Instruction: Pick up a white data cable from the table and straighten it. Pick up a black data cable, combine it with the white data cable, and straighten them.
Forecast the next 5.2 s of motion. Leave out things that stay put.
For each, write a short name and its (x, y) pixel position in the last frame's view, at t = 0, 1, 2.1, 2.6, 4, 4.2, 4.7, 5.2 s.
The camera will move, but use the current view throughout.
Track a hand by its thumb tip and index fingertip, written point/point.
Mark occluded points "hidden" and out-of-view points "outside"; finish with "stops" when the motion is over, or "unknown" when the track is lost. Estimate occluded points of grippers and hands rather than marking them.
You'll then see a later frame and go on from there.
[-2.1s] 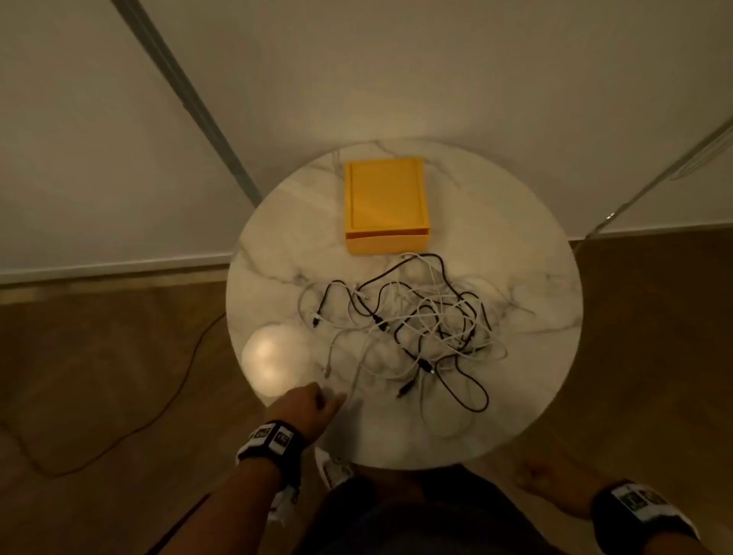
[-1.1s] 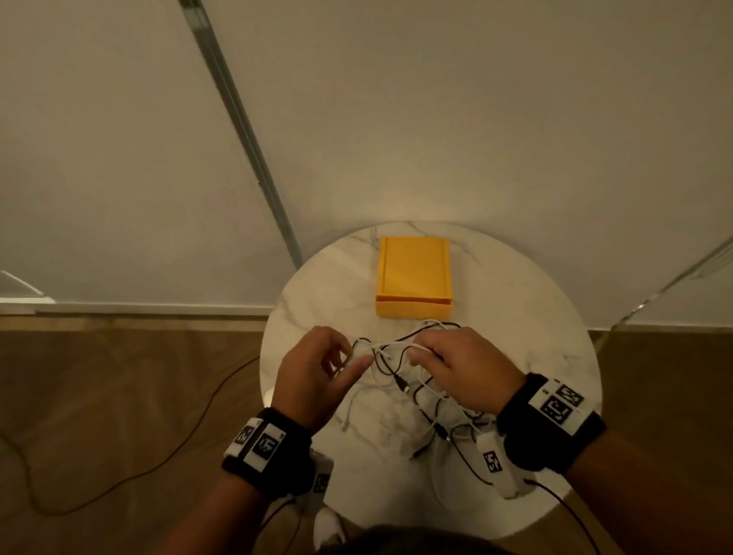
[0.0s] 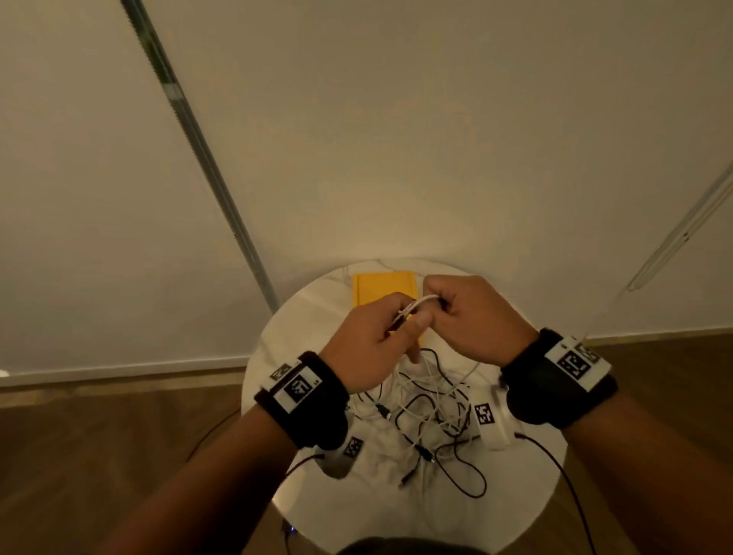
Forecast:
white data cable: (421, 301) (312, 330) (333, 310) (285, 364) (336, 324) (365, 163) (357, 249) (384, 257)
black data cable: (433, 412) (433, 412) (433, 412) (433, 412) (392, 326) (376, 313) (343, 241) (379, 250)
left hand: (424, 314)/(424, 330) (290, 271)/(313, 276) (140, 196)/(178, 214) (218, 238)/(246, 261) (337, 198)/(372, 207) (358, 160)/(388, 202) outside/(257, 54) (367, 253)/(356, 259)
right hand: (424, 305)/(444, 314) (475, 382)/(481, 362) (438, 347)/(471, 363) (461, 407)/(483, 421) (386, 188)/(398, 193) (382, 153)/(384, 164) (397, 293)/(427, 311) (374, 288)/(413, 284)

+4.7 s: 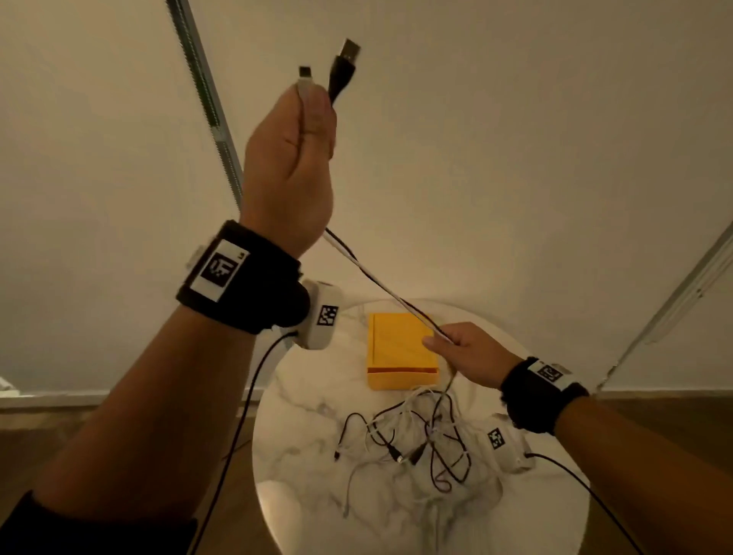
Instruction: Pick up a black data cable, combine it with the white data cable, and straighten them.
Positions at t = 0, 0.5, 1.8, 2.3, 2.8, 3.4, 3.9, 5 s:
white data cable: (384, 291) (407, 298) hidden hidden (408, 234) (427, 373) (298, 281) (368, 329)
black data cable: (384, 286) (410, 295) hidden hidden (413, 219) (446, 331) (350, 344) (395, 321)
left hand: (312, 92)/(330, 137) (397, 297)/(388, 301) unknown
right hand: (421, 335)/(450, 353) (403, 329)/(439, 328) (454, 441)/(461, 433) (464, 427)/(473, 436) (381, 363)/(399, 384) (382, 364)/(402, 354) (438, 439)/(454, 432) (437, 426)/(441, 443)

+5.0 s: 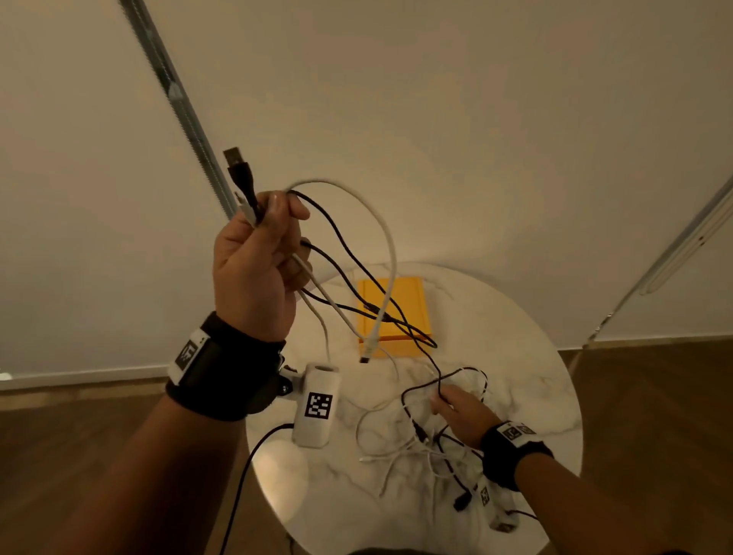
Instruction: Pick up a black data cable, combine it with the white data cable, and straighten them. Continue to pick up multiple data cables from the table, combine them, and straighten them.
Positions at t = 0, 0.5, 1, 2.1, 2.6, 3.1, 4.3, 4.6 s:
white data cable: (344, 315) (330, 312) (316, 310) (340, 321) (347, 301) (364, 314) (295, 401) (289, 383)
black data cable: (378, 300) (356, 305) (336, 310) (377, 365) (352, 297) (377, 338) (358, 370) (361, 362)
white data cable: hidden hidden hidden (378, 435) (378, 435) (378, 435) (378, 435) (369, 410)
right hand: (431, 396)/(436, 413) (438, 397)/(451, 413) (434, 341)/(433, 346) (461, 334)/(475, 277) (425, 312)/(450, 320) (454, 312)/(466, 293) (377, 451)/(370, 442) (372, 395)/(376, 398)

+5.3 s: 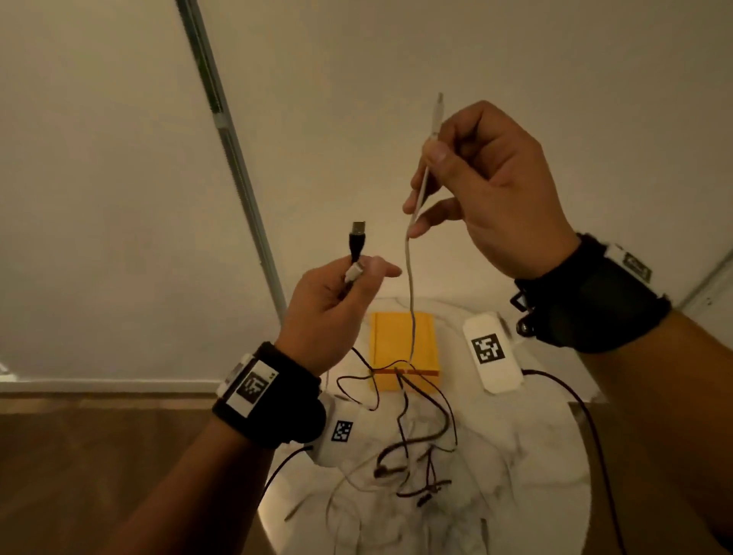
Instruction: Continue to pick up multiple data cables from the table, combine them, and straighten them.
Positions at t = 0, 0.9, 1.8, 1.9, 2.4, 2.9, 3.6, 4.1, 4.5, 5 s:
white data cable: (353, 275) (393, 327) (428, 329) (422, 323) (426, 329) (416, 361) (364, 312) (364, 289) (346, 276) (342, 239)
black data cable: (369, 372) (428, 330) (454, 325) (442, 313) (440, 323) (429, 342) (387, 284) (382, 264) (368, 262) (364, 225)
white data cable: (410, 286) (477, 296) (466, 318) (441, 323) (443, 330) (468, 315) (409, 291) (411, 291) (382, 282) (376, 257)
left hand: (372, 255)/(398, 271) (385, 192)/(424, 224) (445, 294)/(404, 276) (454, 352)/(414, 302) (449, 334)/(415, 306) (410, 284)/(394, 287) (324, 236)/(314, 245) (303, 214)/(295, 232) (281, 199)/(273, 216) (259, 134)/(246, 161)
right hand: (435, 148)/(439, 152) (416, 206)/(433, 222) (435, 334)/(461, 339) (436, 331)/(450, 331) (435, 343)/(443, 340) (444, 343)/(467, 347) (441, 380)/(465, 378) (477, 376)/(463, 393) (514, 440)/(529, 442) (459, 441)/(443, 398)

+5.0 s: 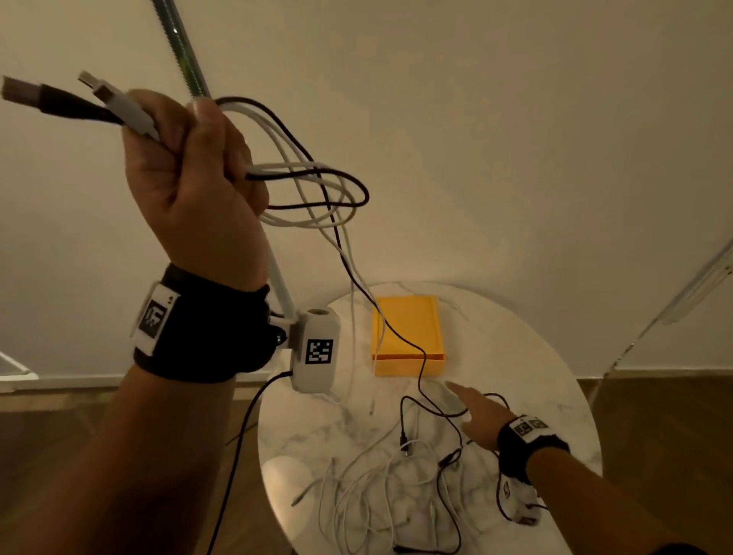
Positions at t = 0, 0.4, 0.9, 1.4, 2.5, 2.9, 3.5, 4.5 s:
white data cable: (315, 223) (322, 219) (331, 215) (300, 194) (339, 186) (380, 309) (354, 360) (353, 335)
black data cable: (338, 206) (334, 201) (331, 196) (293, 173) (352, 140) (384, 265) (374, 364) (367, 325)
white data cable: (344, 240) (335, 240) (328, 240) (310, 235) (363, 148) (410, 264) (346, 375) (328, 343)
right hand: (464, 425)/(447, 381) (499, 454)/(487, 403) (330, 361)/(344, 330) (355, 377)/(333, 391) (449, 81)/(476, 101) (498, 242)/(515, 250) (440, 395)/(428, 325) (441, 326)/(458, 315)

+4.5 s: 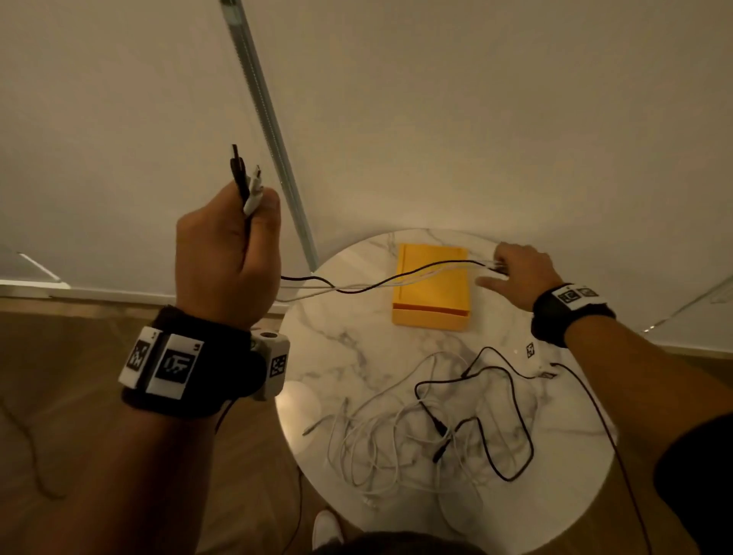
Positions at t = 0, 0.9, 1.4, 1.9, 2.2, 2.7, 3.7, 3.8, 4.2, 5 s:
white data cable: (384, 284) (382, 297) (389, 295) (390, 320) (370, 325) (431, 318) (442, 229) (448, 236) (425, 252) (375, 276)
black data cable: (401, 275) (419, 310) (427, 312) (415, 350) (455, 367) (459, 298) (448, 234) (455, 241) (438, 253) (396, 268)
white data cable: (355, 289) (364, 300) (370, 304) (369, 329) (365, 334) (419, 339) (428, 226) (435, 234) (406, 247) (417, 269)
left hand: (258, 188)/(264, 231) (271, 212)/(286, 246) (261, 214)/(281, 255) (236, 228)/(257, 274) (249, 181)/(273, 230) (456, 138)/(509, 184) (259, 69)/(251, 154) (258, 87)/(251, 164) (244, 140)/(245, 196) (183, 154)/(195, 211)
right hand: (477, 282)/(497, 272) (473, 359)/(466, 362) (471, 364)/(466, 367) (469, 345)/(470, 345) (599, 186)/(604, 185) (453, 119)/(463, 126) (593, 243)/(628, 260) (602, 244)/(638, 261) (581, 224)/(616, 226) (559, 264)/(562, 273)

